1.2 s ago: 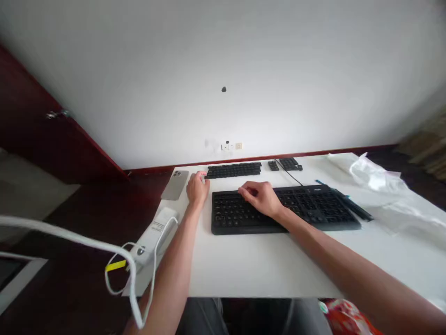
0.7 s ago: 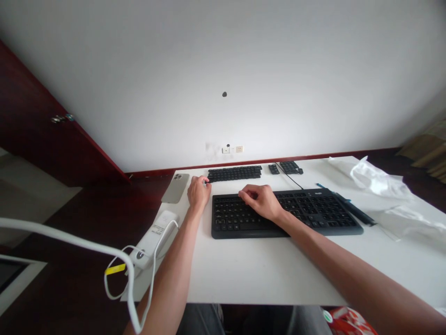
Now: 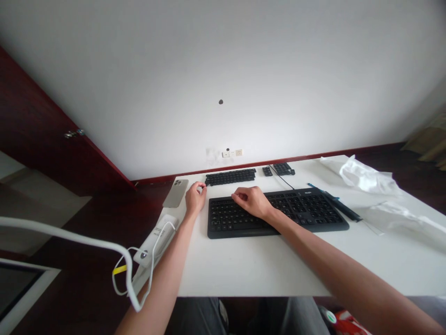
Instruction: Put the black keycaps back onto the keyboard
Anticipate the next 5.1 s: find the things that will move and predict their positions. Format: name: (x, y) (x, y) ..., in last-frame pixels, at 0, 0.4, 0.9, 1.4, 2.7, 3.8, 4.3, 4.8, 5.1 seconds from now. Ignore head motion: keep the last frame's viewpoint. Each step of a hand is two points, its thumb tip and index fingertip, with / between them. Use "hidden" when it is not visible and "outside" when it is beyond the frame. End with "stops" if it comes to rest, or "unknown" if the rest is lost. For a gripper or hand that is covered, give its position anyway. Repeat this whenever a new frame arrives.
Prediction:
wide black keycap: (206, 185) (217, 188) (223, 195) (219, 208) (214, 221) (212, 223) hidden hidden hidden
left hand: (205, 188)/(206, 187) (215, 192)/(214, 185) (222, 198)/(224, 185) (209, 184)/(212, 184) (210, 188)/(213, 189) (210, 188)/(214, 189) (211, 188)/(214, 189) (205, 186)/(208, 186) (206, 186)/(208, 187)
right hand: (234, 194)/(237, 201) (231, 198)/(229, 198) (231, 198)/(226, 197) (223, 210)/(218, 209) (217, 221)/(215, 226) (218, 220)/(212, 223) (217, 222)/(213, 226) (220, 222)/(217, 227) (220, 223)/(216, 227)

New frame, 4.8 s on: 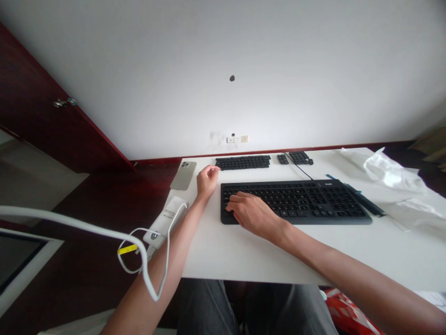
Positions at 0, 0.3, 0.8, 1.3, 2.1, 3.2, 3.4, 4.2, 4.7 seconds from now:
right hand: (236, 209)/(231, 214) (236, 210)/(230, 214) (237, 208)/(229, 212) (235, 207)/(233, 213) (241, 197)/(231, 202) (236, 212)/(227, 218) (236, 211)/(227, 218) (235, 211)/(224, 209) (232, 215)/(225, 218)

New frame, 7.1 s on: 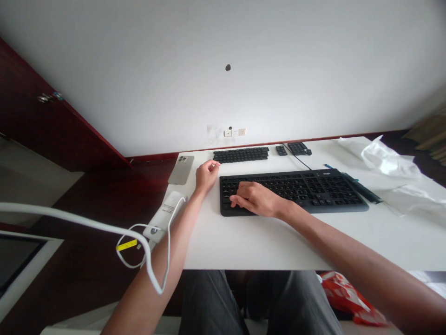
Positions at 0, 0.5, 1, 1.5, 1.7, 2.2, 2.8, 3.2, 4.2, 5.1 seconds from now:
left hand: (217, 166)/(220, 167) (217, 166)/(220, 167) (217, 167)/(220, 167) (218, 166)/(220, 167) (217, 166)/(220, 167) (217, 168)/(218, 166) (222, 165)/(222, 157) (223, 164)/(224, 158) (222, 165)/(225, 163) (220, 165)/(222, 159)
right hand: (232, 199)/(234, 208) (231, 200)/(234, 210) (241, 190)/(247, 203) (240, 197)/(245, 209) (239, 193)/(248, 205) (264, 161)/(264, 171) (264, 165)/(266, 174) stops

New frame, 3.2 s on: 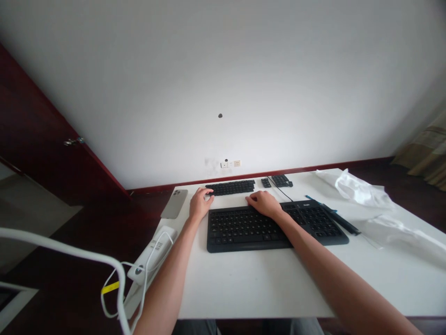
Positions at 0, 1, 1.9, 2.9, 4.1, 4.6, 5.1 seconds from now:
small black keycap: (210, 195) (211, 195) (210, 195) (219, 199) (229, 207) (231, 207) (228, 219)
left hand: (212, 197)/(213, 191) (212, 198)/(215, 196) (209, 198)/(212, 192) (220, 202)/(221, 191) (209, 201)/(213, 193) (209, 201)/(215, 194) (213, 202)/(216, 201)
right hand: (248, 198)/(252, 206) (248, 198)/(252, 206) (248, 198)/(252, 206) (230, 206)/(227, 202) (230, 208)/(230, 209) (234, 207)/(230, 208) (230, 219)/(227, 221)

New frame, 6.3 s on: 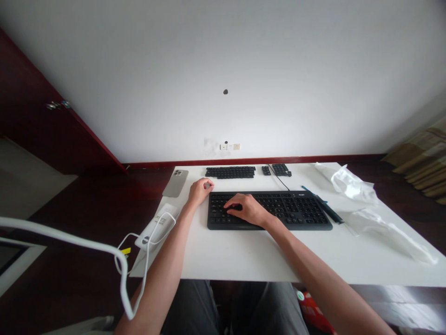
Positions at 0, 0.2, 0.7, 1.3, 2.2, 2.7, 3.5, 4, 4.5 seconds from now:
small black keycap: (208, 185) (209, 185) (210, 185) (209, 184) (209, 183) (210, 182) (232, 193) (234, 195) (235, 199)
left hand: (212, 187)/(213, 187) (212, 187)/(213, 187) (212, 187)/(213, 187) (211, 187)/(213, 186) (211, 187)/(213, 184) (209, 186)/(213, 179) (234, 197)/(238, 183) (236, 199)/(236, 185) (235, 197)/(235, 188)
right hand: (229, 210)/(224, 209) (225, 215)/(221, 215) (226, 215)/(222, 217) (224, 215)/(223, 220) (226, 217)/(226, 224) (230, 217)/(223, 220) (239, 198)/(233, 194) (236, 200)/(234, 199) (235, 204)/(234, 202)

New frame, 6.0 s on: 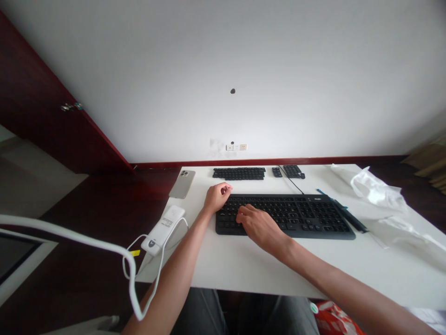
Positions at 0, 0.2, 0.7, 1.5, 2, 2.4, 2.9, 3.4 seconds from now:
small black keycap: hidden hidden hidden hidden (229, 177) (229, 179) (226, 181) (253, 188)
left hand: (230, 189)/(232, 191) (231, 189)/(233, 191) (231, 189)/(233, 191) (229, 180)/(227, 177) (229, 181)/(233, 178) (229, 181)/(233, 180) (224, 183)/(228, 182) (251, 191)/(263, 181)
right hand: (246, 220)/(241, 226) (249, 219)/(239, 224) (248, 215)/(238, 220) (267, 191)/(259, 192) (265, 191)/(258, 192) (265, 191)/(258, 192) (266, 191)/(258, 192) (259, 190)/(254, 188)

